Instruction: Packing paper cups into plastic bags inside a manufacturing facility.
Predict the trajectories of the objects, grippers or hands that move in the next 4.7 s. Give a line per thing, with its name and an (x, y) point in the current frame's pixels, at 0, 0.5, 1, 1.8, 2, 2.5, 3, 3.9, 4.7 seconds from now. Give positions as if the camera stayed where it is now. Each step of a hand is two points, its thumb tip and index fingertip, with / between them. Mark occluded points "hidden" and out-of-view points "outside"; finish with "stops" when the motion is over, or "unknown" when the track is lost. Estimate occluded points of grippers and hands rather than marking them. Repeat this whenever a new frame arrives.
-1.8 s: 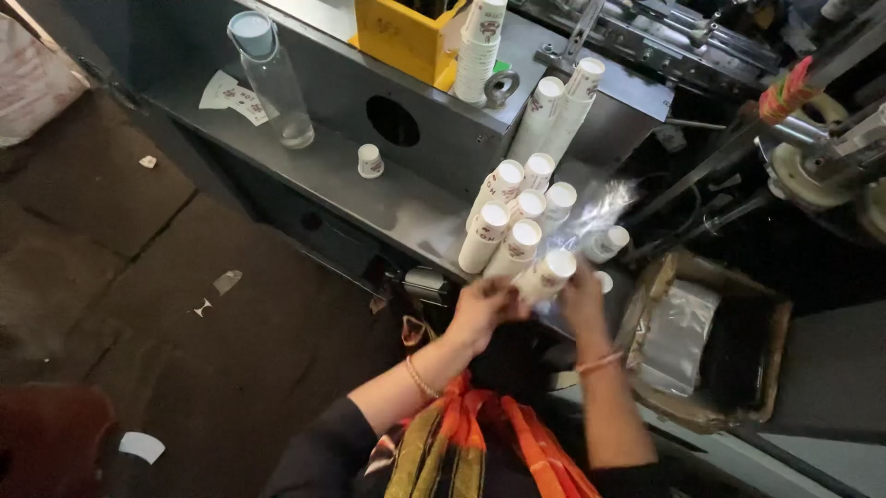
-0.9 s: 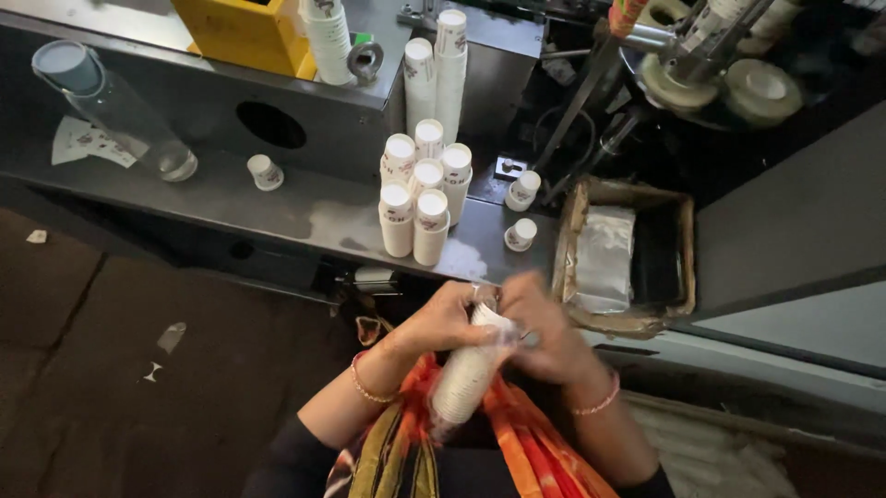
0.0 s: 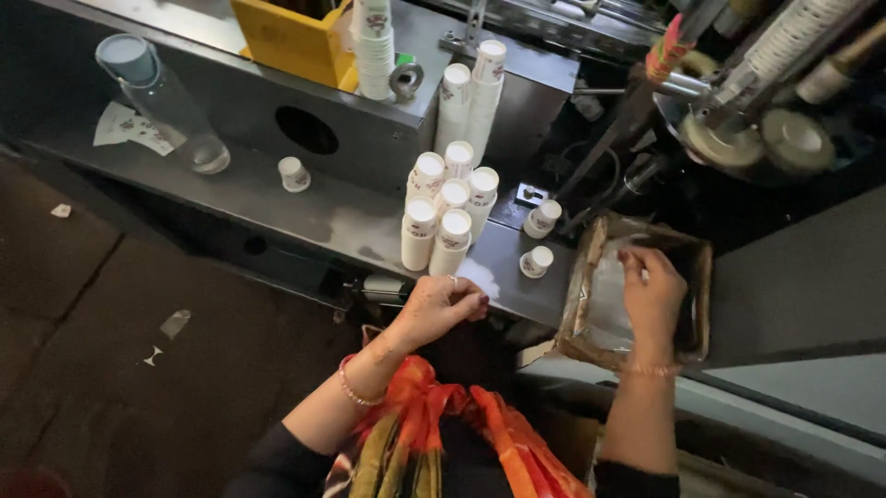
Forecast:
stack of white paper cups: (479, 199) (479, 199) (479, 199) (479, 199) (479, 199) (479, 199) (486, 260) (479, 259) (479, 259)
clear plastic bag: (609, 288) (535, 343) (496, 349) (584, 299) (599, 301) (504, 378) (498, 397) (493, 384) (540, 289)
left hand: (482, 297)/(485, 300) (504, 341)/(512, 339) (511, 311)/(500, 314) (516, 347)/(524, 350) (504, 321)/(506, 314) (462, 319)/(461, 324) (442, 332)/(436, 340) (465, 330)/(464, 323) (457, 298)/(457, 297)
right hand: (625, 259)/(623, 248) (570, 326)/(555, 315) (534, 331)/(524, 324) (652, 283)/(650, 293) (676, 300)/(674, 305) (510, 229)/(514, 205) (483, 281)/(489, 256) (477, 357)/(468, 344) (604, 289)/(632, 297)

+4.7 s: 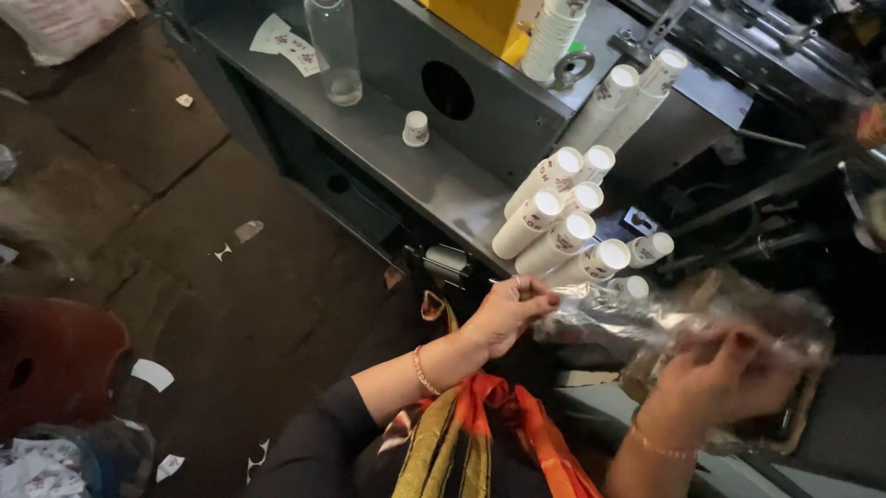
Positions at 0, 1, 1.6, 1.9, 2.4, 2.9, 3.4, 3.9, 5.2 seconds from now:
clear plastic bag: (671, 325) (602, 391) (646, 437) (670, 460) (719, 450) (681, 440) (673, 442) stops
clear plastic bag: hidden hidden hidden hidden hidden hidden (709, 330) (722, 337) (556, 379)
cardboard box of plastic bags: (730, 362) (730, 362) (730, 362) (743, 356) (780, 359) (749, 354) (739, 358) stops
left hand: (553, 300)/(553, 299) (562, 318)/(563, 313) (638, 377)/(640, 368) (669, 410)/(675, 401) (728, 401)/(743, 391) (678, 404)/(677, 397) (673, 419)/(671, 407) (629, 332)/(622, 329) (543, 347)/(551, 343)
right hand: (735, 348)/(758, 366) (592, 351)/(580, 351) (650, 434)/(652, 423) (658, 465)/(655, 463) (724, 439)/(730, 432) (753, 466)/(741, 456) (691, 342)/(692, 337) (743, 358)/(754, 344) (611, 382)/(655, 366)

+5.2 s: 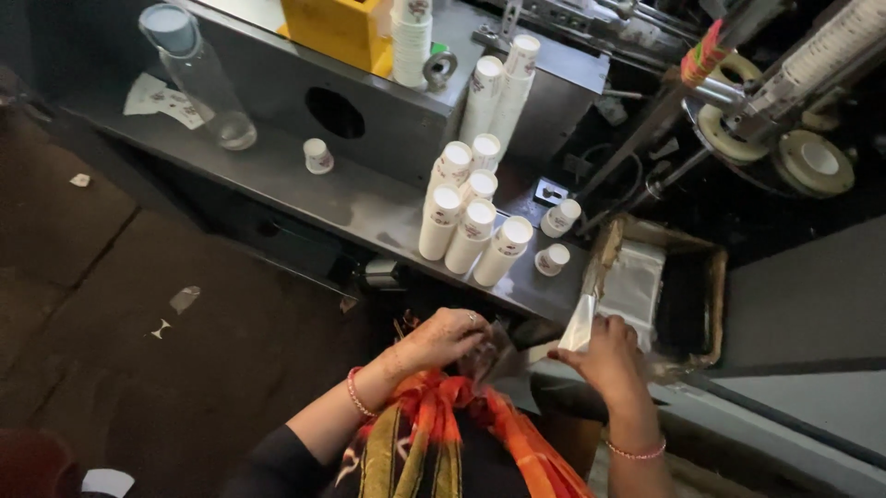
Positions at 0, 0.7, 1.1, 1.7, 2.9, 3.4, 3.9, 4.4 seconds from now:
stack of white paper cups: (503, 250) (503, 250) (503, 250) (503, 250) (518, 268) (485, 353) (491, 388) hidden
clear plastic bag: (501, 362) (495, 357) (526, 335) (520, 365) (567, 269) (486, 347) (494, 385) hidden
left hand: (481, 336)/(488, 330) (478, 336)/(486, 328) (505, 326)/(523, 307) (503, 327)/(501, 320) (480, 275)/(479, 271) (489, 264)/(494, 257) (543, 373)/(540, 356) (531, 328)/(535, 325)
right hand: (554, 351)/(590, 325) (677, 322)/(662, 286) (524, 329)/(524, 315) (554, 346)/(546, 352) (517, 274)/(516, 258) (511, 283)/(507, 280) (531, 391)/(540, 375) (640, 310)/(636, 302)

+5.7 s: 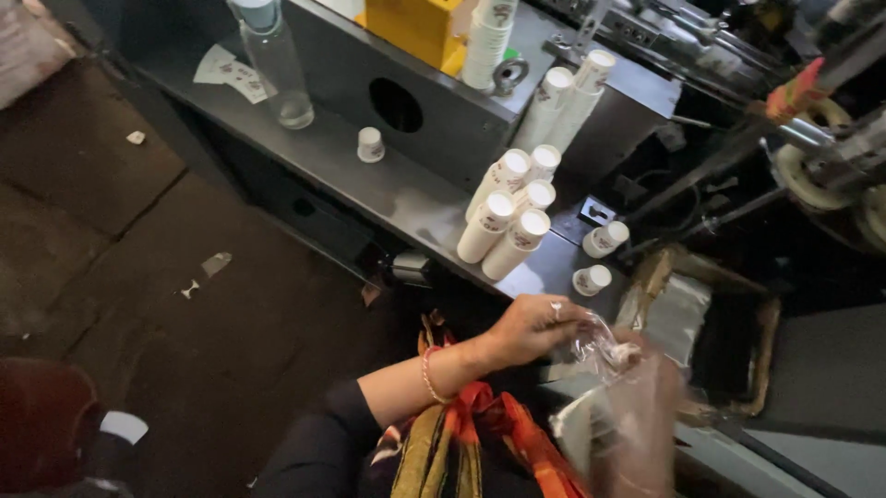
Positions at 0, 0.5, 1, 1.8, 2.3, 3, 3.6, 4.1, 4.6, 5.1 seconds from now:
stack of white paper cups: (516, 245) (516, 245) (516, 245) (502, 368) (541, 407) hidden hidden hidden hidden hidden
clear plastic bag: (604, 367) (551, 363) (614, 276) (505, 362) (544, 403) hidden hidden hidden hidden hidden
long stack of white paper cups: hidden hidden hidden hidden hidden hidden hidden (823, 193) (554, 248) (545, 246)
left hand: (583, 332)/(595, 322) (538, 321)/(533, 337) (499, 248)/(511, 240) (536, 293)/(538, 290) (584, 368)/(582, 353) (487, 256)/(482, 224) (464, 251)/(466, 230) (460, 189)/(474, 187) (472, 269)/(464, 249) (511, 288)/(497, 258)
right hand: (627, 360)/(618, 359) (546, 325)/(546, 329) (571, 235)/(564, 234) (543, 306)/(537, 301) (590, 400)/(587, 368) outside unknown

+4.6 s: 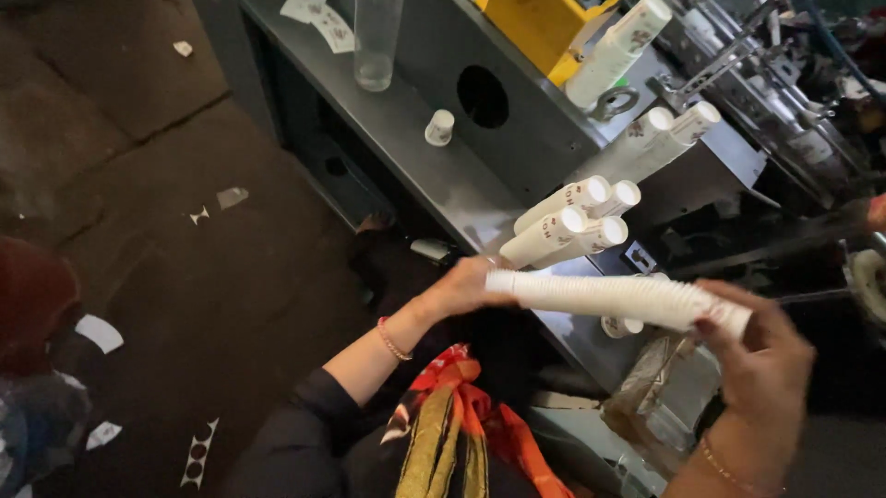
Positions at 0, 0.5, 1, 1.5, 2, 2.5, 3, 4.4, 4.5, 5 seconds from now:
long stack of white paper cups: (619, 296) (606, 290) (611, 278) (606, 275) (609, 284) (574, 267) stops
stack of white paper cups: hidden hidden hidden hidden hidden (684, 316) (685, 308) (581, 307) stops
left hand: (518, 289)/(512, 266) (544, 316)/(538, 282) (531, 292)/(523, 291) (549, 293)/(564, 283) (556, 306)/(567, 300) (565, 253)/(579, 230) (583, 278)/(584, 262) (566, 259)/(569, 243) (564, 259)/(566, 241) (522, 253)/(521, 245)
right hand: (694, 317)/(703, 296) (598, 305)/(617, 266) (597, 287)/(628, 257) (597, 291)/(627, 261) (598, 298)/(624, 272) (629, 319)/(671, 296) (642, 318)/(681, 299) (552, 320)/(574, 306) (568, 328)/(586, 311) (635, 183)/(654, 176)

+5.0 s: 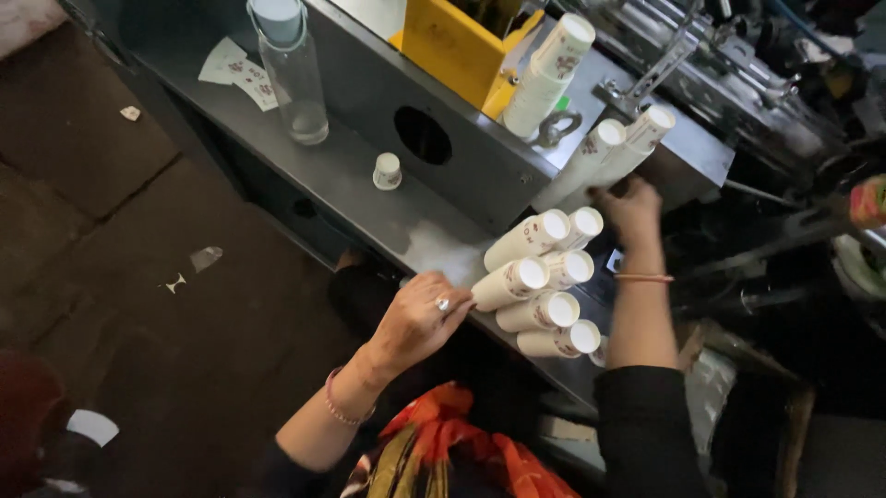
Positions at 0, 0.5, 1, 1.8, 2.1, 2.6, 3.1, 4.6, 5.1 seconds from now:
stack of white paper cups: (559, 340) (559, 340) (549, 344) (544, 354) (551, 354) (554, 325) stops
tall stack of white paper cups: (626, 155) (715, 198) (620, 355) (615, 357) (687, 369) (642, 189) (654, 214) (552, 354) (561, 363)
left hand: (474, 306)/(471, 299) (488, 324)/(487, 316) (523, 356)/(523, 353) (539, 357)/(558, 347) (545, 361)/(558, 350) (523, 376)/(537, 365) (533, 362)/(540, 359) (523, 353)/(536, 340) (542, 365)/(559, 357)
right hand: (597, 190)/(616, 178) (644, 228)/(682, 200) (584, 364)/(599, 334) (577, 360)/(590, 330) (610, 342)/(618, 320) (599, 208)/(612, 194) (611, 250)/(649, 216) (580, 355)/(610, 324) (584, 363)/(614, 329)

